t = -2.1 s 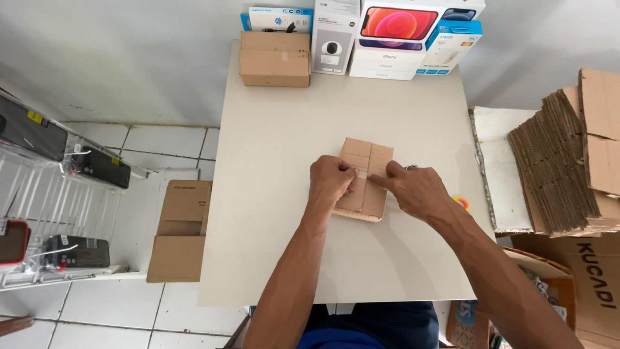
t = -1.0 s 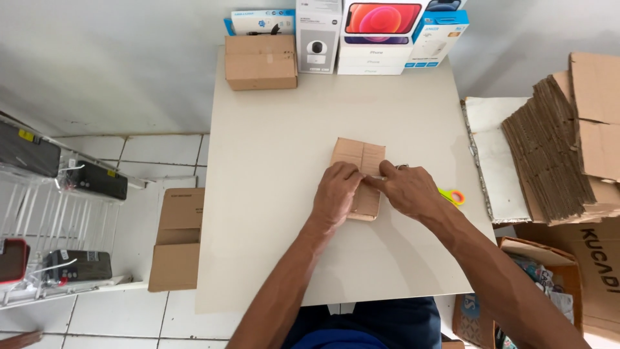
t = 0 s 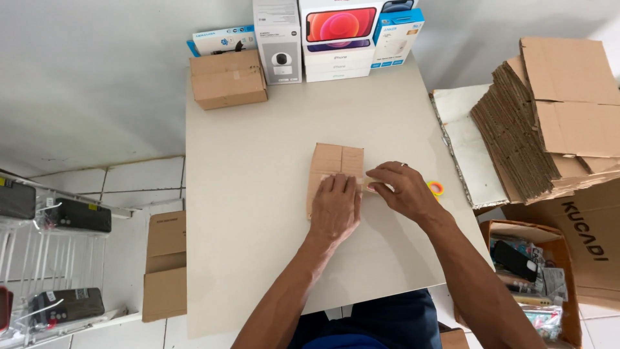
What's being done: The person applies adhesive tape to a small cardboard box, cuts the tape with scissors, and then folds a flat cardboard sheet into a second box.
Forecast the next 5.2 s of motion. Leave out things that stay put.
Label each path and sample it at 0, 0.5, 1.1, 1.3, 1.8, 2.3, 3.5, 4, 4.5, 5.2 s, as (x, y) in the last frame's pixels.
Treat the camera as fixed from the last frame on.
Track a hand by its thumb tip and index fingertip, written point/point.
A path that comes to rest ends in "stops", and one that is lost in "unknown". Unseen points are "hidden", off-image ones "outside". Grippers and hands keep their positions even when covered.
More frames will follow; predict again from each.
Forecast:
roll of clear adhesive tape: (373, 185) (387, 190) (382, 190) (383, 190) (389, 190) hidden (402, 192) (398, 196) stops
scissors with yellow-green and orange handles: (429, 186) (429, 186) (429, 186) (429, 186) (429, 186) (429, 186) (429, 186) (414, 183) (415, 190) (412, 162)
left hand: (359, 194)/(352, 181) (367, 194)/(365, 179) (368, 189)/(364, 181) (366, 188)/(365, 184) (366, 188)/(363, 180) (364, 186)/(363, 181) (374, 180)/(361, 189) (378, 180)/(363, 189) (375, 180)/(355, 164) (375, 183)/(345, 155)
right hand: (373, 184)/(367, 178) (381, 185)/(376, 176) (380, 186)/(375, 185) (388, 183)/(383, 187) (392, 185)/(382, 186) (396, 189)/(382, 190) (395, 198)/(386, 181) (425, 180)/(425, 178) (435, 197)/(428, 188) (428, 169)/(421, 148)

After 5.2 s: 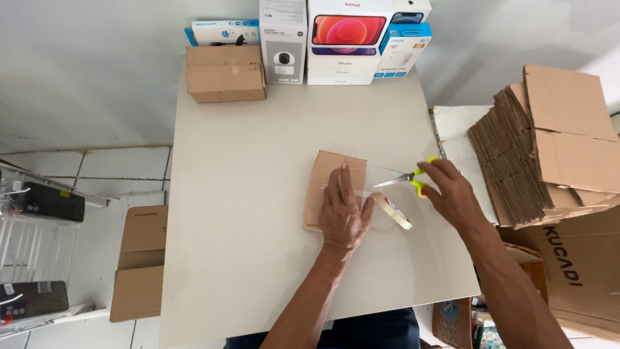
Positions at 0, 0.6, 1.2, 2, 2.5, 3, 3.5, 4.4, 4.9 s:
roll of clear adhesive tape: (392, 210) (393, 207) (392, 209) (395, 213) (393, 214) (403, 210) (414, 212) (415, 221) (415, 221)
scissors with yellow-green and orange handles: (409, 177) (391, 167) (383, 176) (402, 170) (409, 175) stops
left hand: (370, 196)/(344, 166) (371, 194)/(344, 168) (370, 194)/(347, 172) (376, 198)/(351, 177) (379, 197)/(352, 178) (382, 200)/(354, 182) (357, 195)/(355, 184) (346, 202)/(347, 176) (336, 204)/(334, 187)
right hand: (424, 186)/(420, 164) (405, 162)/(394, 152) (396, 169)/(384, 160) (415, 177)/(410, 165) (408, 211)/(403, 197) (400, 229)/(400, 220) (404, 230)/(406, 226) (352, 195)/(358, 192) (358, 195)/(352, 189)

